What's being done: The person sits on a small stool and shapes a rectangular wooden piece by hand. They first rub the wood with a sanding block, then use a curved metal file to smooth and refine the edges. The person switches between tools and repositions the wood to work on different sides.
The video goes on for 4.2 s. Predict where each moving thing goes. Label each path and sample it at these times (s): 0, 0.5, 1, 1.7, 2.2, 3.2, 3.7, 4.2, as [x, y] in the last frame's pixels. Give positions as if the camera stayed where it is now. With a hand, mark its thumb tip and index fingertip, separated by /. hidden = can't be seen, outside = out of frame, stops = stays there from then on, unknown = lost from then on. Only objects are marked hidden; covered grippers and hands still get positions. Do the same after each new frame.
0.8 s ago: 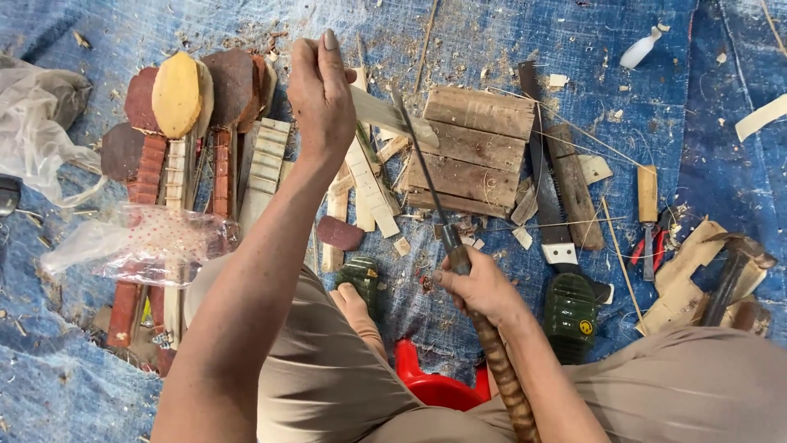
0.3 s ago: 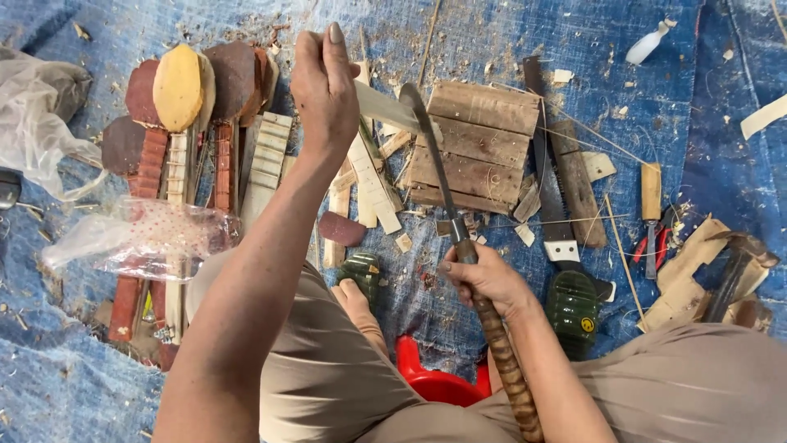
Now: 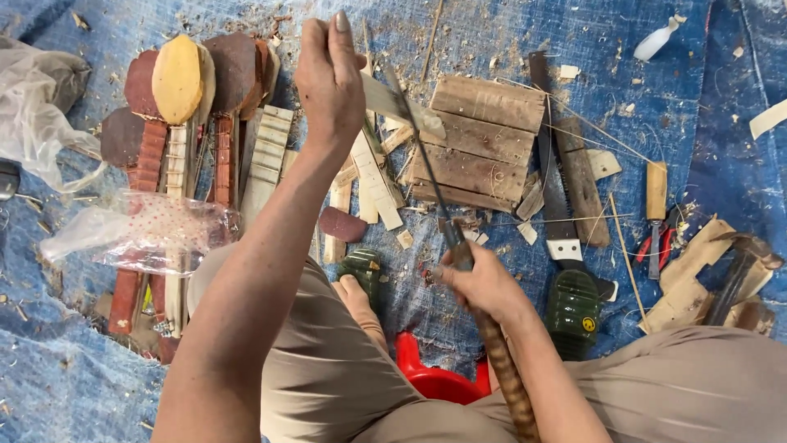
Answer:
left hand: [339, 27]/[344, 50] [342, 42]/[347, 48] [341, 29]/[344, 52] [345, 31]/[345, 54] [347, 28]/[349, 50] [344, 28]/[345, 54] [359, 36]/[354, 54] [355, 31]/[351, 56]
right hand: [433, 271]/[443, 269] [429, 274]/[444, 267] [438, 265]/[450, 260] [431, 274]/[442, 266] [447, 262]/[449, 256] [438, 263]/[444, 260] [430, 279]/[438, 266] [443, 263]/[454, 257]

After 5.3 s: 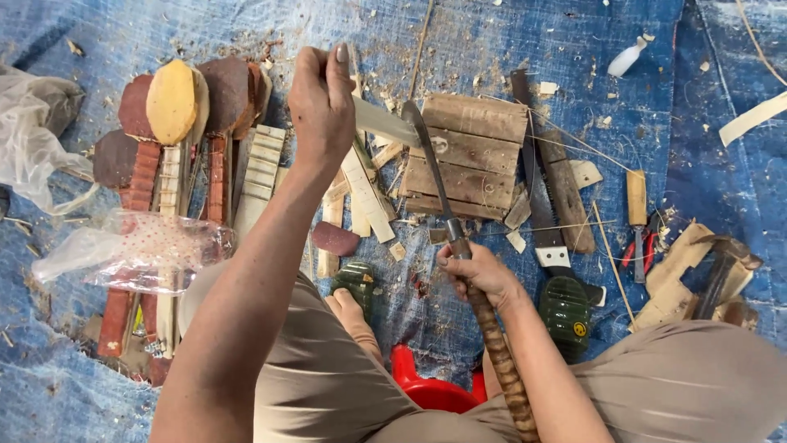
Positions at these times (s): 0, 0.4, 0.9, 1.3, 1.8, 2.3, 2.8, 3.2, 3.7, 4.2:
curved blade with long ribbed wooden handle: [461, 247] [450, 259] [449, 259] [459, 248] [460, 248] [447, 257] [449, 254] [460, 246] [458, 246] [443, 259]
right hand: [438, 264]/[442, 259] [424, 280]/[432, 270] [421, 279]/[432, 269] [440, 263]/[440, 257] [437, 265]/[441, 260] [420, 280]/[426, 270] [423, 277]/[429, 271] [438, 262]/[443, 258] [436, 264]/[443, 260] [415, 280]/[424, 268]

